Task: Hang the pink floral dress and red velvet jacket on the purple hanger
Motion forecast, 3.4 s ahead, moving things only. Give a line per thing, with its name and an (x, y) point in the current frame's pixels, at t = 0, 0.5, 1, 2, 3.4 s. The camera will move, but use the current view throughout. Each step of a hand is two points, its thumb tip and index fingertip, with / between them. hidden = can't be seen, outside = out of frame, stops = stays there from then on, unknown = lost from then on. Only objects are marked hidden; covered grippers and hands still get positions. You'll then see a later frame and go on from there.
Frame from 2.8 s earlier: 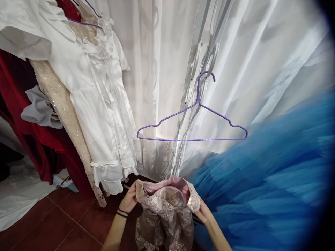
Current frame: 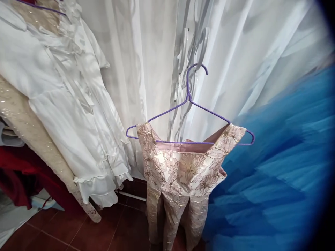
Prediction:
red velvet jacket: hidden hidden (168, 234) (138, 204) (151, 145)

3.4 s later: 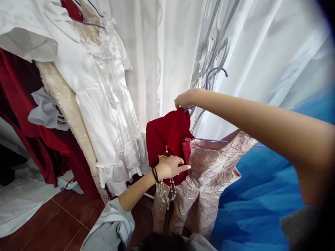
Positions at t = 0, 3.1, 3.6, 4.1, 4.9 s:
pink floral dress: (204, 178) (204, 178) (204, 178) (204, 178) (223, 196)
red velvet jacket: (167, 139) (169, 152) (169, 149) (174, 147) (204, 136)
purple hanger: (208, 84) (206, 109) stops
left hand: (190, 164)/(186, 166) (188, 123)/(175, 120) (186, 123)/(175, 120) (186, 121)/(173, 122) (258, 139)/(245, 141)

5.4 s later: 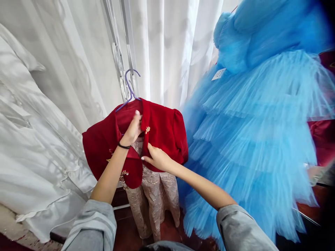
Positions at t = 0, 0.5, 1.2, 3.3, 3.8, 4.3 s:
red velvet jacket: (147, 136) (146, 142) (143, 141) (140, 144) (141, 143) (138, 142)
left hand: (144, 112)/(152, 120) (145, 122)/(136, 129) (144, 143)/(143, 142) (117, 138)/(114, 137) (130, 143)/(129, 138) (120, 143)/(119, 137)
right hand: (144, 156)/(144, 148) (187, 142)/(191, 148) (134, 181)/(153, 170) unknown

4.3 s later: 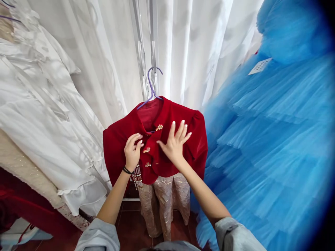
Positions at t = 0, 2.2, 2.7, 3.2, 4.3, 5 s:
pink floral dress: (164, 199) (154, 168) (155, 168) (157, 170) (156, 182) (159, 216)
red velvet jacket: (156, 143) hidden hidden (169, 245) (169, 245) hidden
left hand: (138, 141)/(137, 136) (130, 164)/(130, 165) (132, 164)/(131, 163) (120, 156)/(115, 150) (122, 154)/(124, 156) unknown

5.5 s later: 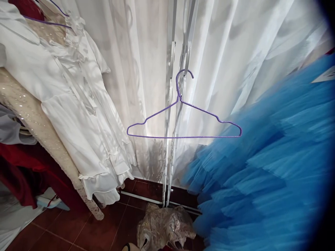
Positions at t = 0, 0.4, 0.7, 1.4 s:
pink floral dress: (165, 227) (165, 226) (162, 200) (164, 196)

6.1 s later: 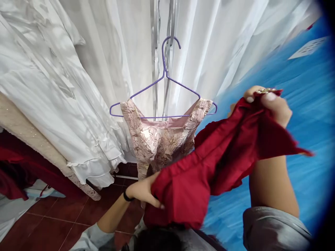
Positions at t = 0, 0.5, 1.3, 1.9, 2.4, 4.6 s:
red velvet jacket: (215, 164) (126, 177) (92, 133) (131, 127) (137, 131) (138, 135)
left hand: (164, 213)/(170, 187) (100, 144)/(98, 144) (74, 118)/(78, 119) (158, 133)/(151, 120) (123, 109)/(123, 104) (135, 93)/(133, 102)

